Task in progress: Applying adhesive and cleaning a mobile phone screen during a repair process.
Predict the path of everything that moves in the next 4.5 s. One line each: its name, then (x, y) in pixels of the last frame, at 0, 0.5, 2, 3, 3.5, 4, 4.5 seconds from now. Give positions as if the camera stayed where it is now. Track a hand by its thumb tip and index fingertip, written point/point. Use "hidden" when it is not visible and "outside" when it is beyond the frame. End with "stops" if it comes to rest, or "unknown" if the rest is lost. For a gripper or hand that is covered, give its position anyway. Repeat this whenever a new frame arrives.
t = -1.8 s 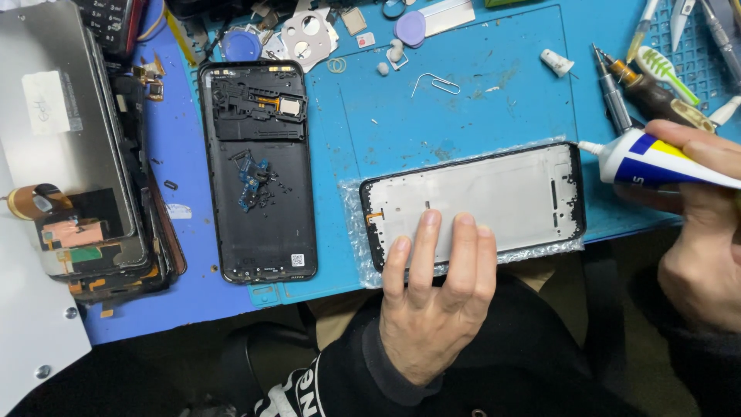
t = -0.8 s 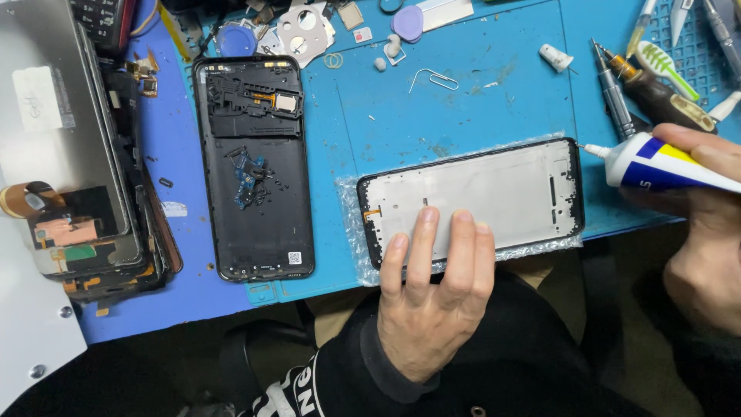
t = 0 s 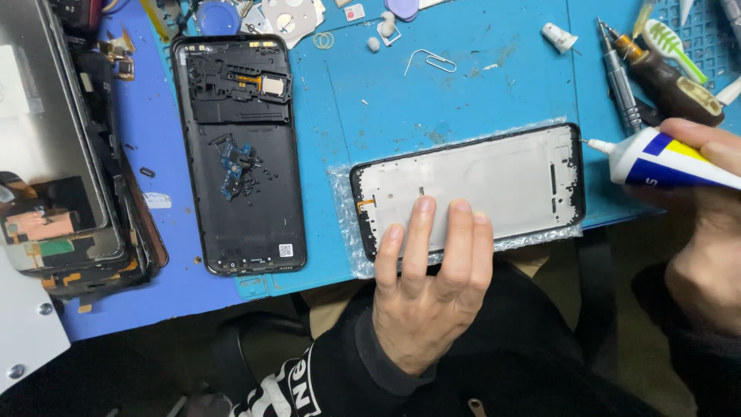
blue, white and yellow adhesive tube: (677, 163) (677, 169) (679, 193) (681, 203) (686, 210) (688, 207) (687, 220)
right hand: (669, 187)/(673, 124) (667, 187)/(674, 141) (701, 190)/(696, 188) (699, 200)/(700, 197) (702, 208)/(703, 197) (699, 204)/(712, 193) (692, 214)/(705, 199)

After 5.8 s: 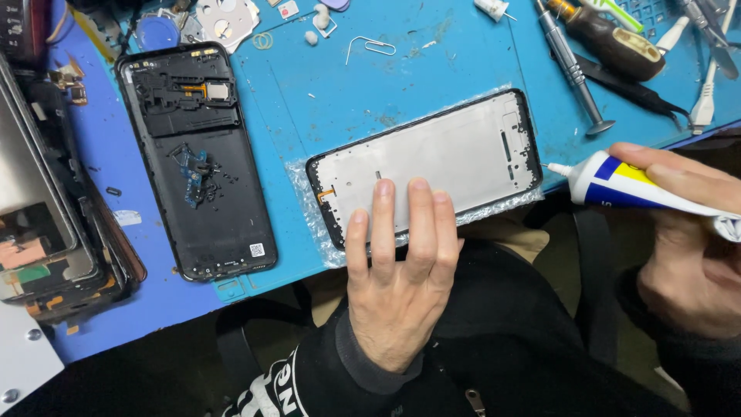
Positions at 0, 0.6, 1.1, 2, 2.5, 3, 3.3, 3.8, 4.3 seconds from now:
blue, white and yellow adhesive tube: (646, 190) (651, 201) (644, 203) (647, 207) (634, 212) (640, 215) (648, 206) (643, 198) (634, 211)
right hand: (653, 184)/(658, 176) (655, 192)/(639, 167) (651, 199)/(654, 192) (651, 203)/(654, 191) (641, 207)/(649, 210) (641, 215)/(650, 207) (643, 207)/(652, 189) (635, 199)/(651, 179) (636, 204)/(647, 194)

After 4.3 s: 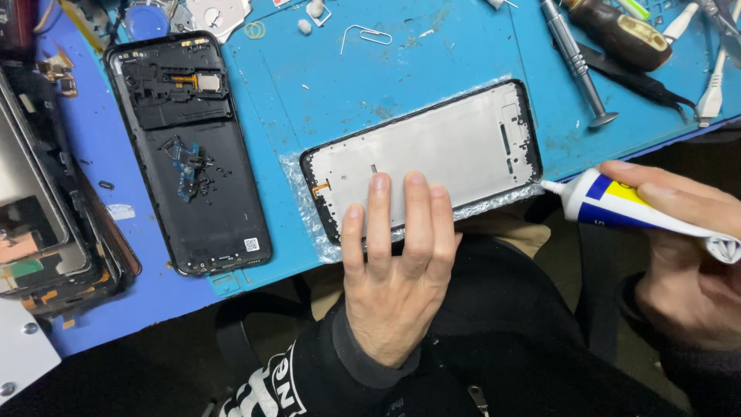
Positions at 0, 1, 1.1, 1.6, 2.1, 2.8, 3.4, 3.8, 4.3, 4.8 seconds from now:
blue, white and yellow adhesive tube: (640, 208) (650, 179) (651, 176) (433, 221) (438, 175) (342, 179) (348, 178) (355, 182) (344, 190) (351, 190)
left hand: (441, 230)/(434, 193) (558, 284)/(598, 247) (515, 298)/(524, 278) (361, 336)/(351, 306) (376, 281)/(366, 241) (374, 282)/(356, 239) (390, 274)/(368, 230) (391, 266)/(371, 224) stops
right hand: (642, 202)/(655, 191) (724, 207)/(695, 175) (707, 218)/(661, 176) (447, 256)/(448, 211) (446, 192)/(438, 148) (341, 198)/(356, 154) (350, 196)/(363, 152) (346, 191)/(366, 148) (342, 206)/(358, 164) (359, 195)/(353, 175)

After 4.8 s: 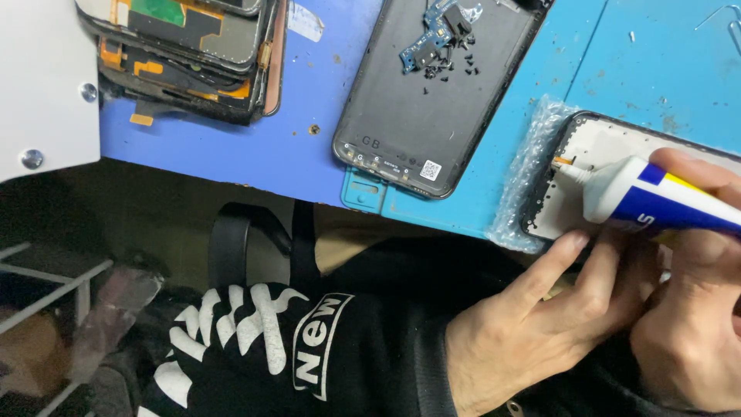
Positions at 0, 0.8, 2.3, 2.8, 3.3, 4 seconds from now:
blue, white and yellow adhesive tube: (665, 202) (669, 208) (663, 222) (658, 227) (655, 228) (656, 240)
left hand: (610, 308)/(649, 249) (610, 308)/(653, 251) (608, 313)/(660, 259) (605, 311)/(651, 257) (596, 322)/(642, 267) (592, 325)/(636, 279)
right hand: (711, 221)/(668, 184) (707, 229)/(672, 199) (699, 227)/(656, 200) (695, 230)/(649, 206) (692, 258)/(660, 227) (680, 263)/(682, 256)

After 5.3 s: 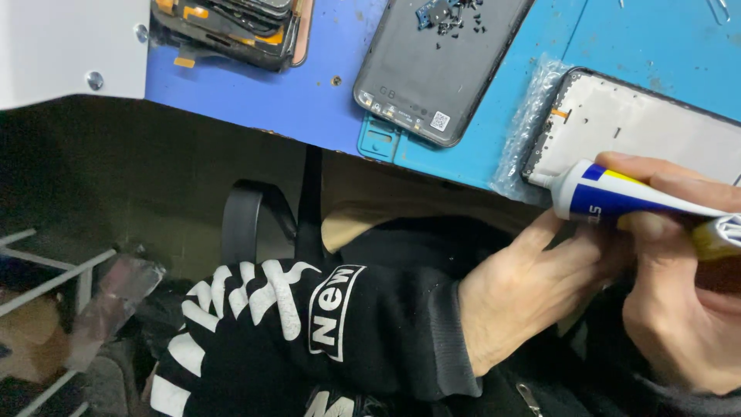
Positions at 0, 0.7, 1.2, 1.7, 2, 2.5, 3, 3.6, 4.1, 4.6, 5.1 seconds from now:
blue, white and yellow adhesive tube: (637, 199) (645, 203) (663, 202) outside outside (725, 196) (688, 191) (683, 194) (688, 196) (694, 198) (699, 201)
left hand: (585, 277)/(619, 237) (581, 279)/(609, 242) (578, 283)/(627, 231) (626, 299)/(692, 244) (607, 311)/(661, 292) (466, 241)/(495, 227) (449, 220)/(454, 211) stops
right hand: (656, 205)/(648, 195) (671, 191)/(624, 167) (681, 187)/(633, 166) outside outside outside/(717, 175) (726, 165)/(676, 170) (713, 168)/(675, 172) (723, 169)/(682, 176) (730, 172)/(689, 177) (735, 175)/(699, 184)

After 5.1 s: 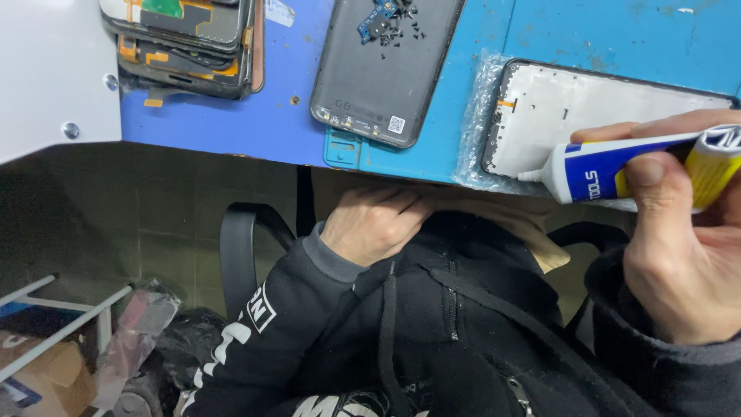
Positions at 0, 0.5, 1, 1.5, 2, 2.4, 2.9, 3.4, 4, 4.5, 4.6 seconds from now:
blue, white and yellow adhesive tube: (626, 167) (633, 167) (646, 168) (648, 167) (663, 170) (672, 171) (675, 179) (680, 178) (688, 182) (697, 185) (700, 186)
left hand: (422, 217)/(427, 205) (422, 218)/(428, 202) (421, 219)/(428, 202) (422, 218)/(427, 201) (422, 218)/(426, 202) (419, 217)/(428, 205) (476, 191)/(512, 169) (472, 193)/(493, 145) (479, 190)/(490, 140) stops
right hand: (651, 138)/(626, 150) (656, 138)/(635, 150) (670, 140)/(650, 150) (674, 141)/(656, 149) (688, 142)/(682, 150) (690, 144)/(705, 140) (698, 151)/(719, 144) (704, 151)/(722, 142) (706, 157)/(705, 143) (720, 157)/(722, 154) (722, 158)/(727, 147)

